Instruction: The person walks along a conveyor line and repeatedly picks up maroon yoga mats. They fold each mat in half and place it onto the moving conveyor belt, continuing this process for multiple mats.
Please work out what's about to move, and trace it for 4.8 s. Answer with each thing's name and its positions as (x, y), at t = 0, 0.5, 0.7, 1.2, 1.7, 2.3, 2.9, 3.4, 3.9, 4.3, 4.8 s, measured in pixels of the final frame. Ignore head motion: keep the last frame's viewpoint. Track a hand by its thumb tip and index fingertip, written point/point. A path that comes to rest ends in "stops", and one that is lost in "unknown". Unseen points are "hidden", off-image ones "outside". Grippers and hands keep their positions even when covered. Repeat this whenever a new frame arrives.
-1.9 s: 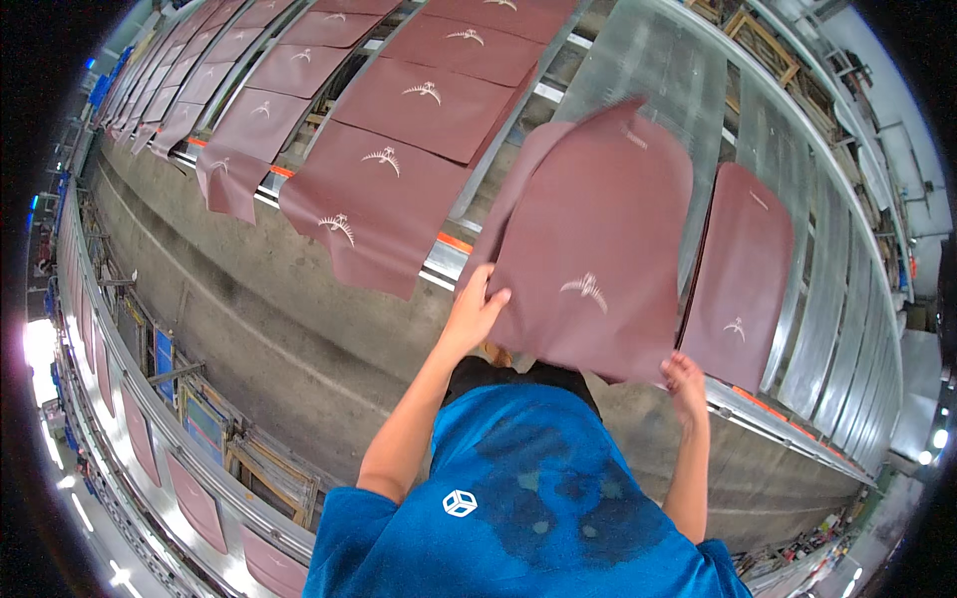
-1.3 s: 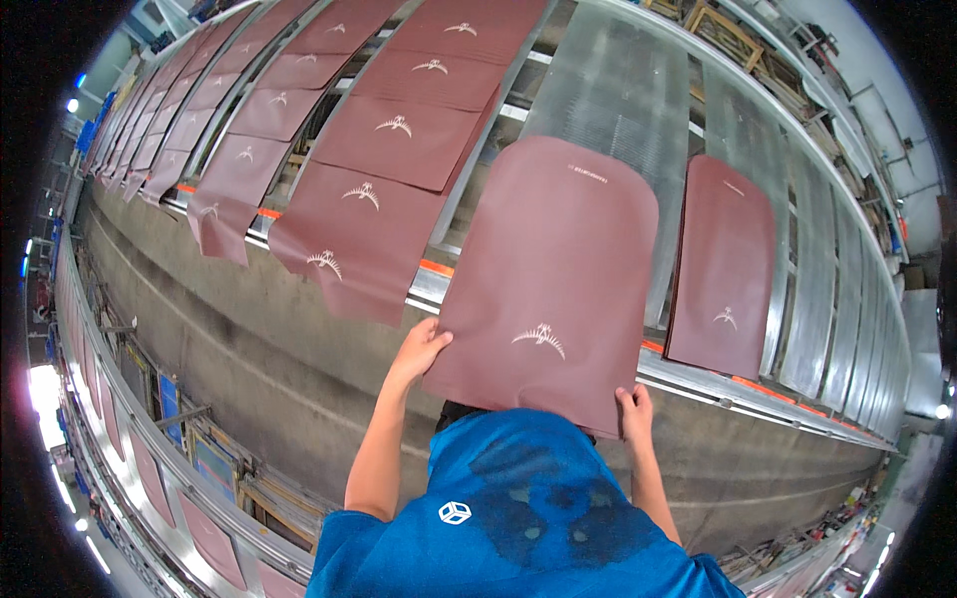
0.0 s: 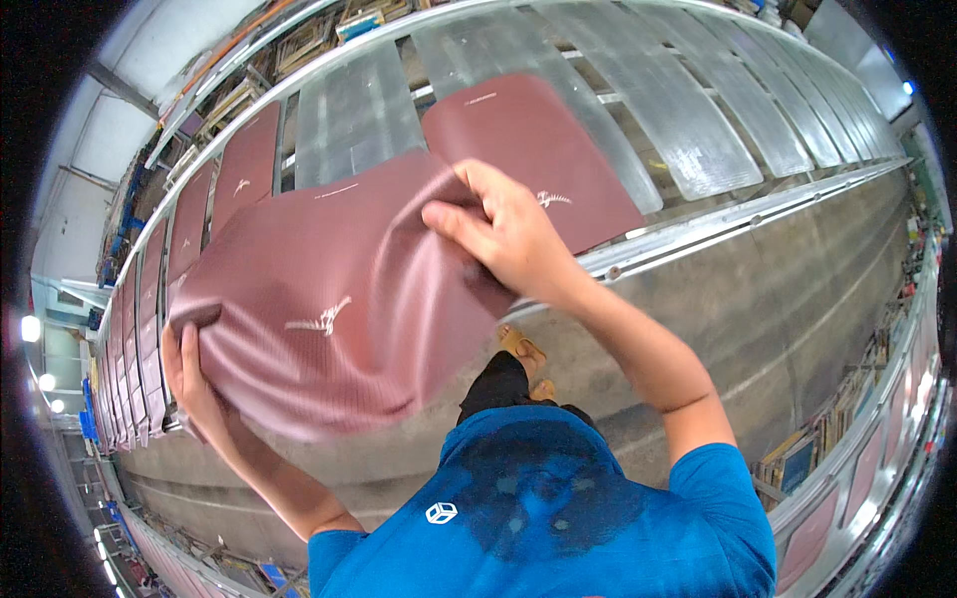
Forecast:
bunch of maroon mats: (336, 292) (497, 119) (532, 167) (530, 166) hidden hidden hidden hidden hidden hidden hidden
stack of maroon mats: (538, 149) (538, 149) (536, 153) (532, 160) (527, 168) (528, 164) (525, 125) (634, 84) (594, 166) (424, 208) (370, 221)
left hand: (192, 321)/(194, 305) (430, 198)/(416, 197) (496, 235)/(489, 237) (494, 246)/(481, 245) (484, 200)/(468, 205) (470, 155)/(459, 173) (483, 136)/(473, 151) (527, 162)/(514, 154) (482, 173)/(471, 162) (303, 227)/(307, 228) (317, 234)/(315, 251)
right hand: (444, 211)/(454, 202) (612, 122)/(618, 111) (622, 180)/(631, 172) (624, 201)/(637, 190) (583, 153)/(584, 156) (553, 109)/(551, 121) (572, 76)/(575, 79) (676, 116)/(678, 98) (686, 137)/(686, 125) (498, 147)/(497, 141) (402, 168)/(415, 165)

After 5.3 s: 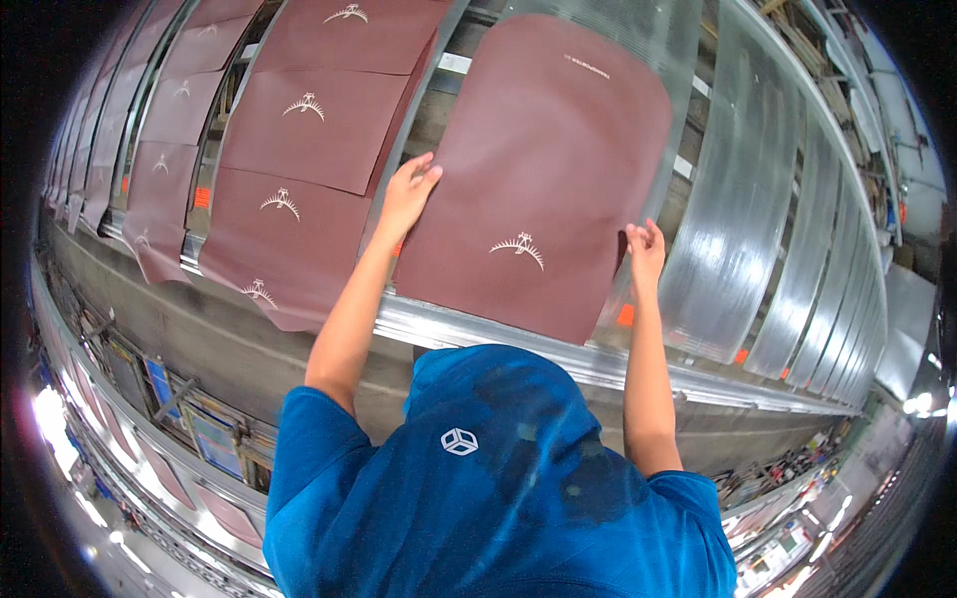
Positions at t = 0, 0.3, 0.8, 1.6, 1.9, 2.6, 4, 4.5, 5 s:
stack of maroon mats: (535, 179) (537, 179) (551, 164) stops
bunch of maroon mats: (321, 90) (321, 90) (321, 90) (321, 90) (321, 90) (335, 97) (325, 123) (314, 108) (343, 104)
left hand: (441, 171)/(427, 155) (429, 222)/(411, 198) (400, 249)/(380, 227) (260, 140)/(243, 127) (259, 146)/(244, 134) (254, 148)/(240, 132) (254, 148)/(240, 133) (254, 146)/(240, 131) (231, 154)/(221, 137)
right hand: (625, 228)/(642, 223) (590, 286)/(614, 274) (604, 291)/(616, 283) (366, 91)/(375, 83) (417, 20)/(425, 4) (384, 40)/(395, 15) (353, 55)/(347, 49) (329, 95)/(315, 83) (314, 192)/(312, 174)

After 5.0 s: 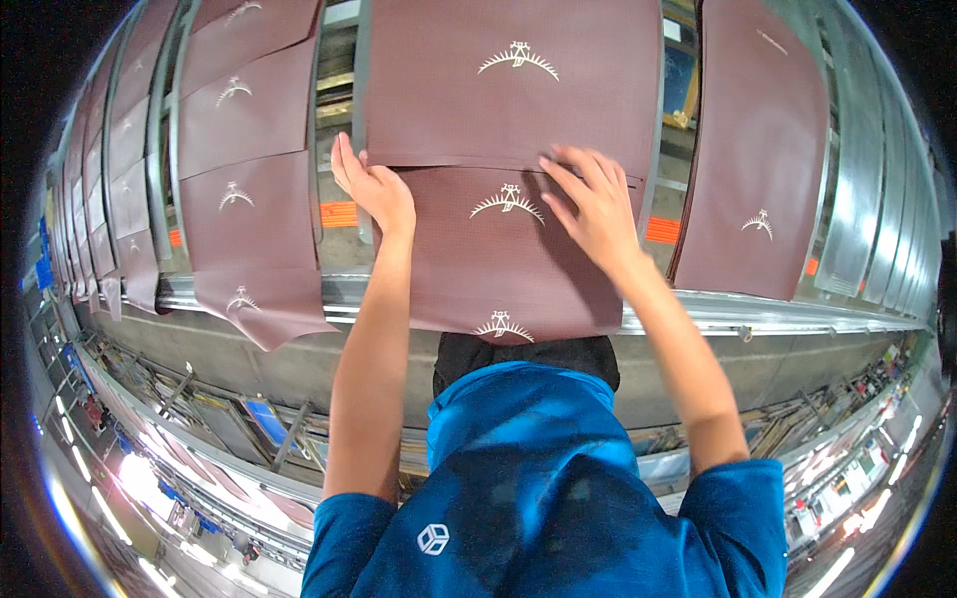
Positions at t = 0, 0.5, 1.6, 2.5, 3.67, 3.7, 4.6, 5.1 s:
bunch of maroon mats: (511, 67) (515, 54) (511, 86) (511, 77) (515, 168) (513, 169) (511, 220) (497, 215)
left hand: (369, 152)/(342, 132) (383, 130)/(365, 138) (370, 162)/(361, 166) (374, 158)/(361, 162) (394, 291)/(392, 278) (399, 283)/(390, 269) (395, 311)/(372, 289) (409, 328)/(399, 302)
right hand: (560, 190)/(556, 167) (633, 166)/(626, 168) (641, 166)/(641, 172) (640, 167)/(640, 174) (628, 316)/(626, 302) (627, 312)/(625, 298) (605, 332)/(618, 324) (622, 319)/(622, 322)

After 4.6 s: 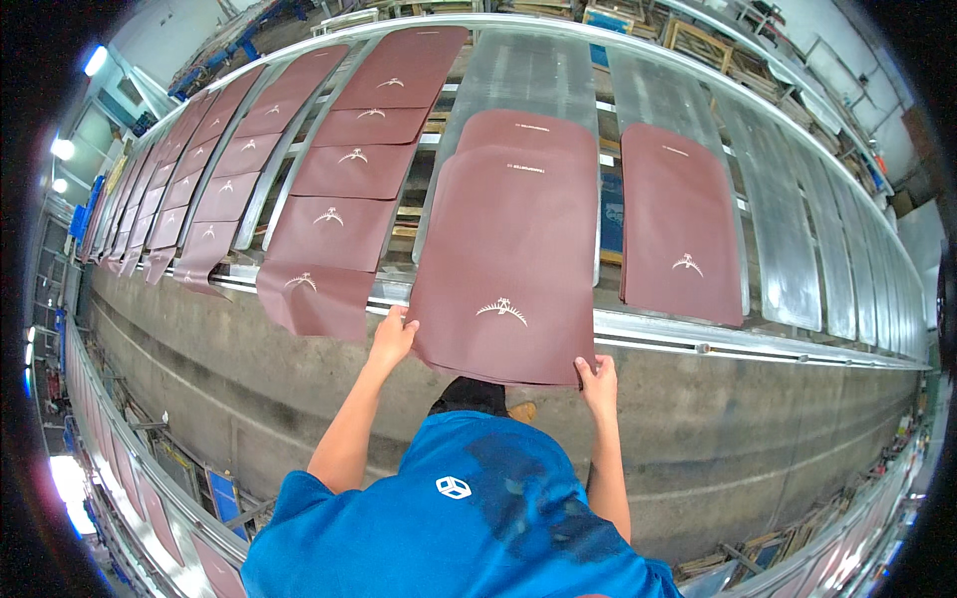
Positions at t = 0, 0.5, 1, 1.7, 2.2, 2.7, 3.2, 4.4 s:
bunch of maroon mats: (508, 262) (500, 264) (505, 269) (488, 264) (480, 260) (482, 256) (483, 260) (518, 207)
left hand: (417, 326)/(403, 311) (422, 349)/(418, 335) (419, 347)/(413, 346) (386, 317)/(382, 312) (387, 322)/(377, 313) (388, 320)/(381, 314) (391, 317)/(386, 316) (443, 243)/(436, 241)
right hand: (579, 357)/(591, 358) (593, 353)/(595, 362) (587, 353)/(594, 353) (553, 340)/(571, 327) (551, 266)/(565, 257) (558, 252)/(563, 253) (557, 261)/(567, 266) (592, 276)/(597, 283)

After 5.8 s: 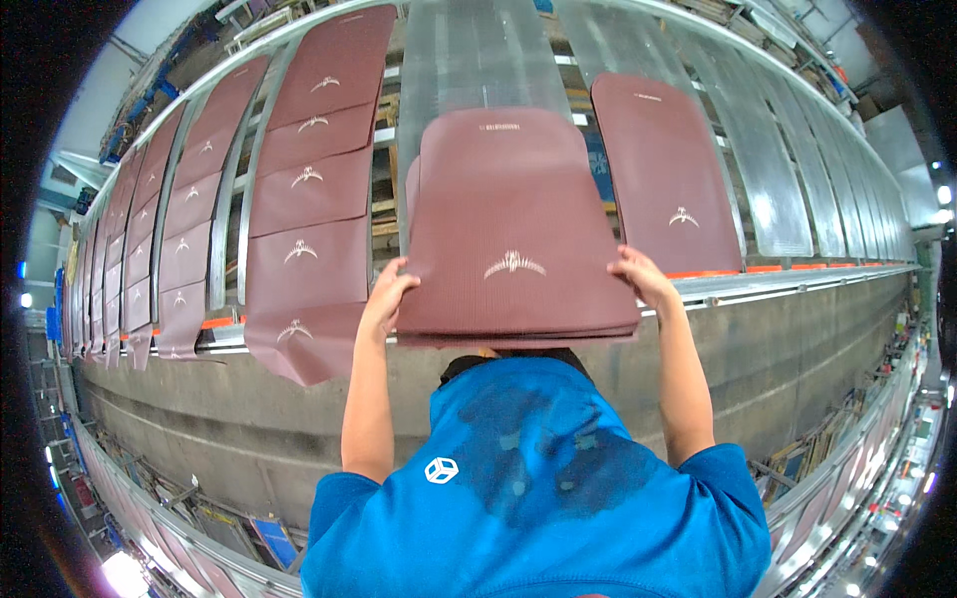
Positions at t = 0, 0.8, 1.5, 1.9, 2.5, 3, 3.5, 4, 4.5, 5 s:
bunch of maroon mats: (511, 232) (510, 221) (576, 115) (591, 163) (727, 242) (705, 192) (663, 182) (664, 182) (668, 184) (685, 181)
left hand: (421, 274)/(418, 258) (462, 184)/(458, 188) (404, 156)/(408, 150) (398, 183)/(387, 169) (604, 161)/(596, 160) (649, 159)/(637, 161) (609, 160)/(592, 172) (598, 220)/(591, 211) (605, 220)/(586, 208) (627, 291)/(622, 229)
right hand: (612, 263)/(608, 254) (565, 188)/(574, 181) (650, 173)/(646, 165) (638, 187)/(643, 178) (783, 222)/(778, 219) (753, 190)/(744, 170) (715, 180)/(715, 181) (718, 200)/(720, 185) (719, 219)/(726, 206) (717, 283)/(734, 238)

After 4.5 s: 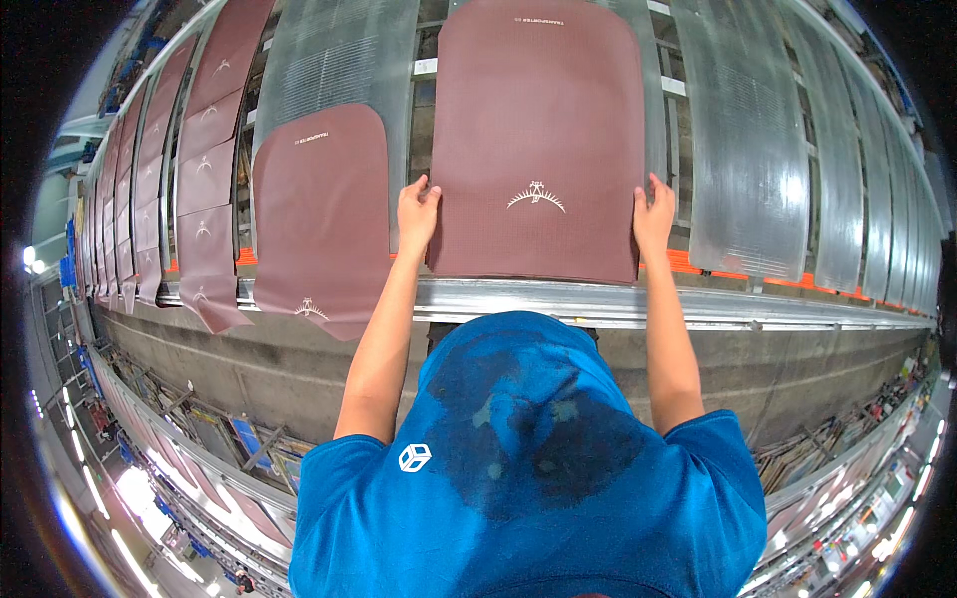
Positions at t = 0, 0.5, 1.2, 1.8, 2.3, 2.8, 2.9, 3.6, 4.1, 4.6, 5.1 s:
single maroon mat: (320, 221) (320, 221) (320, 221) (320, 221) (301, 248) (303, 56) (398, 46) (533, 132) (541, 130) (527, 135) (527, 135)
left hand: (437, 191)/(422, 176) (451, 278)/(441, 208) (459, 265)/(442, 204) (272, 305)/(273, 310) (270, 319)/(278, 313) (141, 113)/(154, 80) (186, 105)/(194, 71) (447, 203)/(432, 207) (453, 204)/(432, 179) (399, 241)/(379, 220) (290, 393)/(287, 387)
right hand: (631, 191)/(652, 174) (599, 281)/(636, 226) (608, 272)/(634, 228) (395, 334)/(411, 321) (285, 329)/(298, 320) unknown

